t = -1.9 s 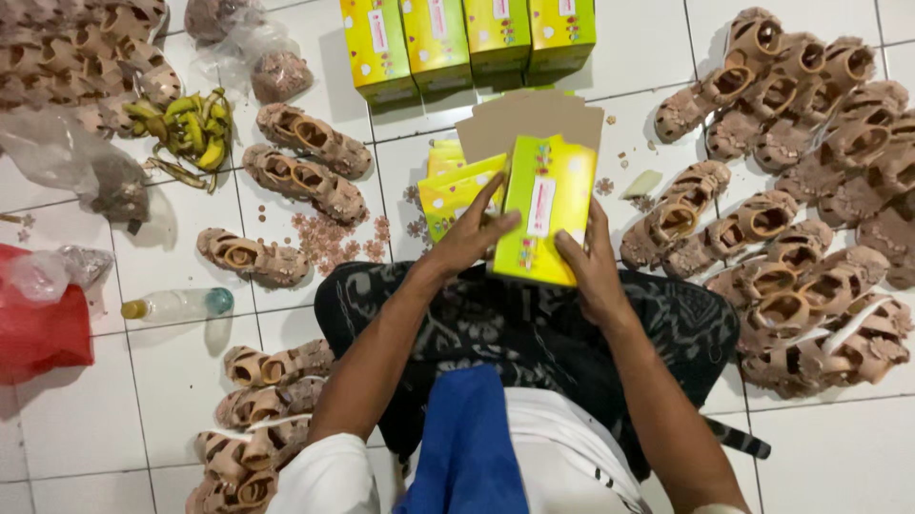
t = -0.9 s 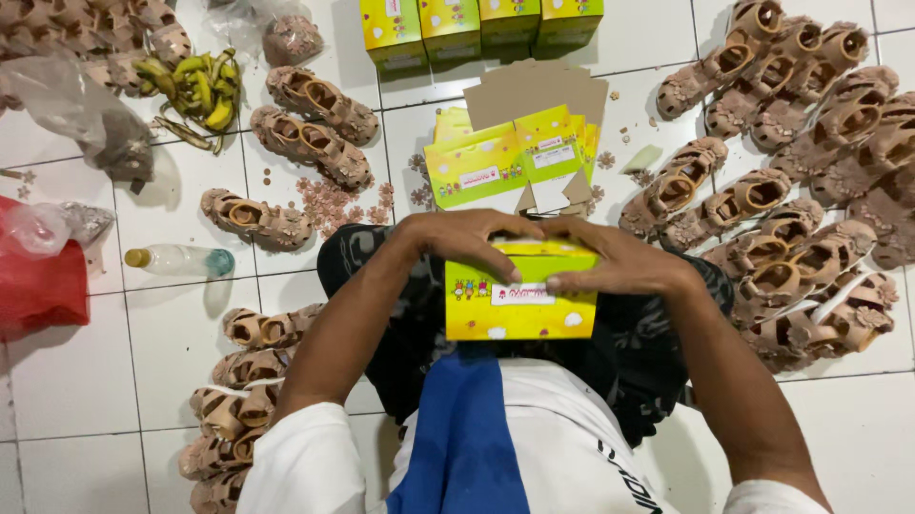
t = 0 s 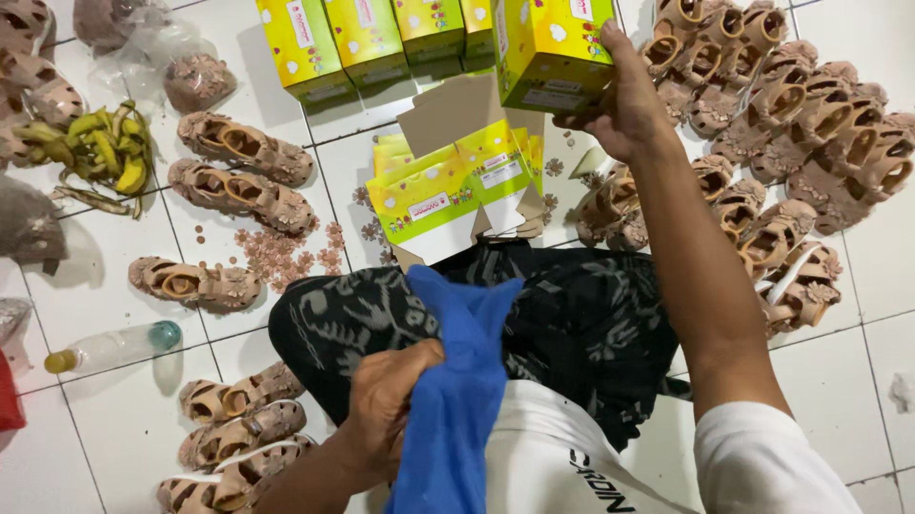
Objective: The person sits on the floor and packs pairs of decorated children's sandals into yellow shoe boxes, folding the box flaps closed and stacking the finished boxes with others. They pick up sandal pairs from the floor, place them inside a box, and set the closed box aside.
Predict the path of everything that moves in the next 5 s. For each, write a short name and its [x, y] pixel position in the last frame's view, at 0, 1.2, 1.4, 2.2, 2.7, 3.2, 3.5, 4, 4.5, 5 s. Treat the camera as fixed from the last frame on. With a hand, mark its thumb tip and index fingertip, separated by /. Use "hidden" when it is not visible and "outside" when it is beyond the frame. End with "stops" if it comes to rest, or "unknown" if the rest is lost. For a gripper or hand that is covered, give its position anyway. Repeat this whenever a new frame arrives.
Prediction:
yellow-green shoe box: [555, 50] hidden hidden hidden hidden hidden hidden [464, 38] stops
yellow-green folding shoe box: [450, 193] [450, 193] [450, 193] [450, 193] [453, 173] [445, 151] [441, 157] [447, 145] [433, 178] [455, 198]
blue cloth: [457, 385] [701, 478] [668, 489] [437, 465] stops
left hand: [466, 397]/[446, 385] outside outside [517, 340]/[532, 324] [424, 226]/[424, 194] [343, 200]/[363, 188] [351, 206]/[367, 189] [436, 242]/[426, 207] [434, 180]/[393, 122] [419, 184]/[408, 136]
right hand: [612, 31]/[574, 42] [566, 188]/[573, 174] [557, 205]/[556, 196] [523, 250]/[524, 242] [538, 262]/[536, 254] [541, 245]/[536, 233] [542, 240]/[535, 227] [458, 191]/[476, 158] [464, 224]/[461, 194] [487, 200]/[469, 165]

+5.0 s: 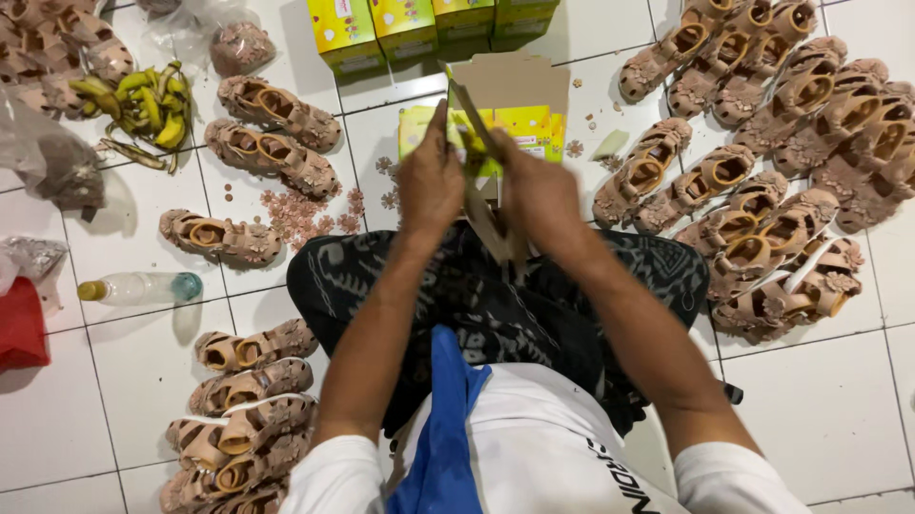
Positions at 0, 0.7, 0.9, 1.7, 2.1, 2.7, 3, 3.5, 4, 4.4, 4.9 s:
yellow-green folding shoe box: [482, 164] [484, 154] [481, 160] [489, 172] [497, 171] [497, 170] [502, 171] [502, 177] [498, 143] [502, 204] [504, 228]
left hand: [448, 148]/[441, 100] [445, 161]/[428, 120] [444, 172]/[431, 134] [476, 174]/[437, 117] [484, 185]/[444, 126] [488, 178]/[453, 130] [485, 179]/[444, 139] [487, 188]/[446, 146] [488, 198]/[445, 126] [456, 241]/[454, 200] [455, 264]/[454, 227]
right hand: [513, 167]/[498, 132] [518, 113]/[480, 91] [511, 167]/[473, 139] [516, 171]/[479, 140] [534, 174]/[561, 124] [533, 212]/[554, 127] [520, 177]/[549, 148] [519, 179]/[549, 152] [559, 181]/[553, 176] [530, 220]/[476, 212] [481, 269]/[464, 245]

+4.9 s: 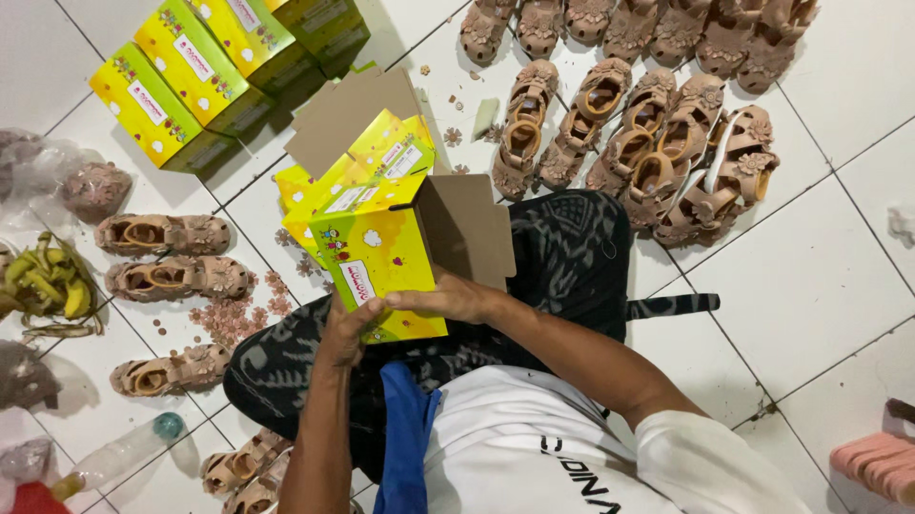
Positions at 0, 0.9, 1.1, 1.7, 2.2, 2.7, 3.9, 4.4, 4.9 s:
yellow-green folding shoe box: [393, 257] [322, 212] [329, 218] [309, 208] [296, 213] stops
pink flowered child's sandal: [486, 26] [486, 26] [486, 26] [495, 27] [423, 118] [404, 188] [414, 273] [397, 267] [357, 270]
pink flowered child's sandal: outside outside outside outside [481, 70] [466, 145] [387, 172] stops
pink flowered child's sandal: [540, 23] [540, 23] [540, 23] [540, 23] [540, 23] [540, 23] [540, 23] [534, 24] [471, 188]
left hand: [376, 302]/[367, 261] [366, 270]/[315, 235] [357, 260]/[339, 252] [352, 271]/[308, 248] [424, 272]/[402, 243] [428, 237]/[400, 215] [379, 266]/[427, 245] [366, 267]/[420, 245] [351, 259]/[411, 229]
right hand: [394, 302]/[378, 279] [394, 207]/[385, 190] [497, 33]/outside [483, 24]/outside [439, 116]/[470, 85] [443, 185]/[463, 160] [518, 88]/[542, 72] [531, 42]/outside [514, 172]/[480, 132]

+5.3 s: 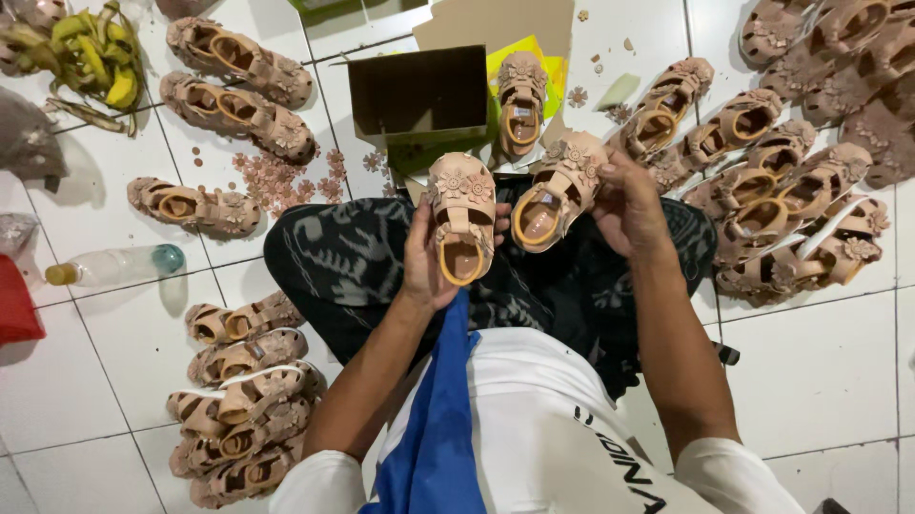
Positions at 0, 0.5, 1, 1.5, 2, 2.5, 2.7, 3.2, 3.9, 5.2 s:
pink flowered child's sandal: [462, 217] [458, 221] [508, 201] [602, 86] outside outside outside outside [562, 121] [534, 193]
pink flowered child's sandal: [559, 191] [554, 207] [542, 197] [545, 204] stops
pink flowered child's sandal: outside outside outside outside outside outside outside [418, 73] [455, 148] [449, 211]
blue cloth: [436, 421] [436, 421] [436, 421] [436, 421] [454, 337] [468, 272] [410, 411] stops
left hand: [421, 196]/[487, 187] [429, 199]/[486, 191] [464, 192]/[502, 191] [525, 145]/[520, 105] unknown
right hand: [608, 164]/[579, 146] [592, 176]/[579, 176] [572, 169]/[579, 152] [554, 116]/[564, 101] [548, 52]/[549, 44] outside [688, 18]/[686, 22] outside [577, 144]/[569, 111] [560, 205]/[546, 170]

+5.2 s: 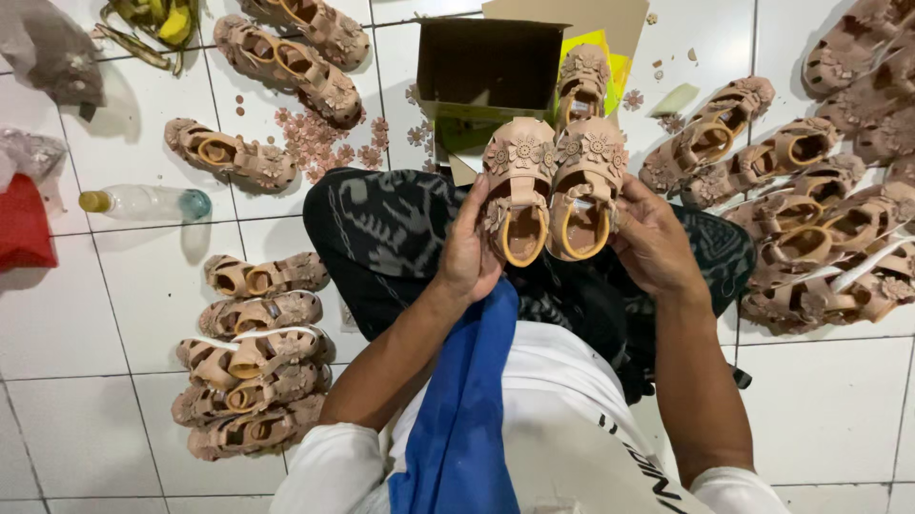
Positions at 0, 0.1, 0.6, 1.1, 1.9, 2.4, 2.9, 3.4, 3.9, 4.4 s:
yellow-green folding shoe box: [489, 71] [489, 71] [489, 71] [489, 71] [489, 71] [489, 71] [503, 92] [505, 93] [486, 132] [474, 306]
pink flowered child's sandal: [586, 188] [582, 192] [484, 60] [491, 71] [496, 84] [496, 84] hidden hidden hidden [459, 320]
pink flowered child's sandal: [518, 190] [511, 194] [456, 149] [455, 154] [508, 206] [518, 160] [462, 97] [467, 102] [446, 141] [461, 299]
left hand: [480, 182]/[520, 170] [473, 180]/[512, 169] [485, 151]/[468, 98] [482, 163]/[477, 115] [512, 198]/[506, 157] [463, 145]/[446, 119] [465, 120]/[429, 103] [465, 132]/[427, 122] [448, 115]/[439, 101] [473, 276]/[466, 252]
right hand: [607, 206]/[594, 170] [602, 206]/[595, 174] [526, 62]/[520, 38] [531, 80]/[534, 81] [552, 219]/[543, 194] [560, 189]/[556, 148] [498, 136]/[500, 85] [506, 136]/[510, 105] [693, 173]/[658, 155] [513, 264]/[500, 238]

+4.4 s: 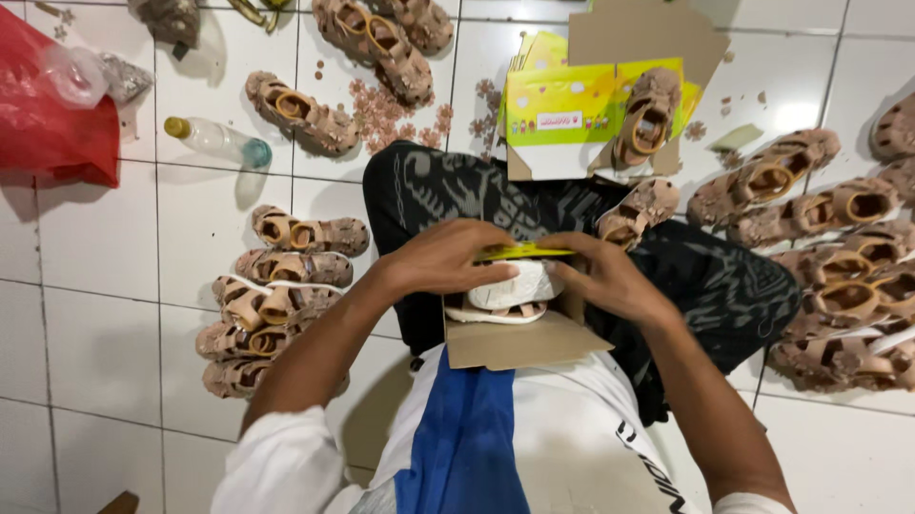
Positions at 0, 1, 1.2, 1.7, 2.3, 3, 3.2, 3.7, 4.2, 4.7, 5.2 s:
yellow-green folding shoe box: [515, 297] [516, 301] [515, 299] [561, 138] [574, 150] [569, 159] [569, 158] [568, 163] [571, 157] [563, 162] [568, 168]
pink flowered child's sandal: [493, 311] [501, 315] [504, 314] [552, 163] [565, 172] [562, 180] [562, 181] [562, 184] hidden hidden hidden
pink flowered child's sandal: [512, 283] [510, 289] [511, 292] [560, 130] [570, 148] [569, 160] [569, 159] [568, 165] [563, 160] hidden hidden
left hand: [512, 273]/[509, 249] [461, 312]/[489, 259] [469, 300]/[498, 268] [519, 138]/[547, 88] [536, 145]/[557, 116] [546, 144]/[554, 115] [531, 156]/[546, 108] [530, 151]/[545, 117] [533, 137]/[540, 131] [536, 131]/[546, 120] [548, 154]/[551, 142]
right hand: [551, 271]/[542, 244] [556, 276]/[545, 256] [556, 274]/[548, 255] [612, 108]/[609, 99] [611, 141]/[628, 122] [614, 136]/[619, 128] [612, 141]/[624, 128] [608, 146]/[619, 131] [597, 176]/[601, 160] [578, 163]/[595, 137] [596, 158]/[600, 152]

